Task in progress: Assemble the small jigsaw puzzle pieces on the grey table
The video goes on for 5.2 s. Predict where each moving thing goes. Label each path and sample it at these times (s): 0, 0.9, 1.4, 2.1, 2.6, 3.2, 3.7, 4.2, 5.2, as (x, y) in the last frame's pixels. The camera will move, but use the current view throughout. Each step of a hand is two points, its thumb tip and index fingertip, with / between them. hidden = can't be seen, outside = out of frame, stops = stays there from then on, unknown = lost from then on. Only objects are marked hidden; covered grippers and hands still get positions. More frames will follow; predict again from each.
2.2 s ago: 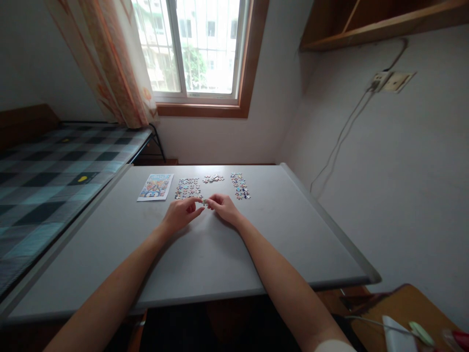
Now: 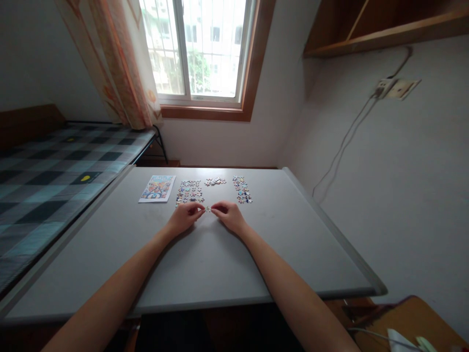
small jigsaw puzzle piece: (208, 209) (208, 210) (208, 210) (209, 210) (209, 210) (208, 211) (209, 211) (207, 213) (187, 206)
left hand: (204, 211)/(204, 212) (205, 212)/(205, 213) (205, 213)/(205, 213) (206, 214)/(206, 212) (206, 215)/(206, 212) (206, 214)/(205, 212) (205, 215)/(206, 211) (207, 217)/(209, 215) (187, 208)/(187, 207)

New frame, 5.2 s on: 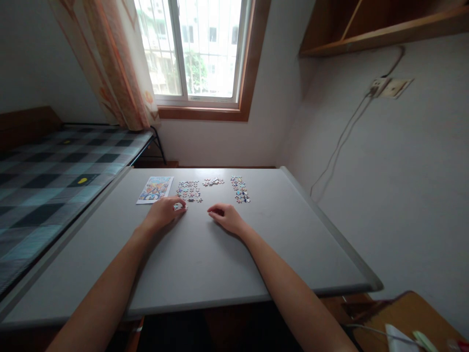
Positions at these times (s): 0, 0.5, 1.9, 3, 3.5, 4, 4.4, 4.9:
small jigsaw puzzle piece: hidden hidden hidden (221, 185) (225, 203) (221, 207) (219, 209) (211, 210)
left hand: (186, 209)/(186, 207) (186, 209)/(185, 209) (201, 217)/(202, 213) (200, 217)/(203, 212) stops
right hand: (210, 214)/(207, 214) (210, 213)/(207, 214) (214, 206)/(209, 204) (221, 195)/(218, 190) (222, 205)/(222, 201) (222, 206)/(223, 206) (219, 209)/(222, 209) (212, 212)/(212, 211)

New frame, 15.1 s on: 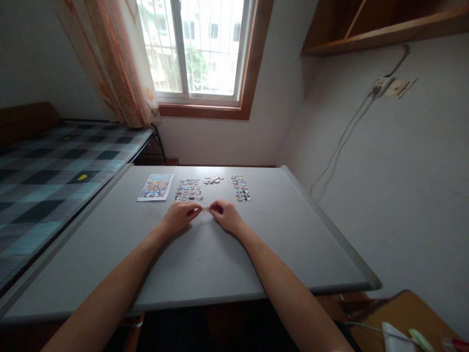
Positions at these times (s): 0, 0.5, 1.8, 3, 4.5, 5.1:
small jigsaw puzzle piece: (206, 208) (206, 208) (206, 209) (210, 204) (241, 204) (240, 204)
right hand: (210, 211)/(209, 211) (210, 211)/(209, 211) (210, 211)/(209, 211) (216, 205)/(215, 206) (244, 205)/(242, 205) (240, 196)/(239, 199)

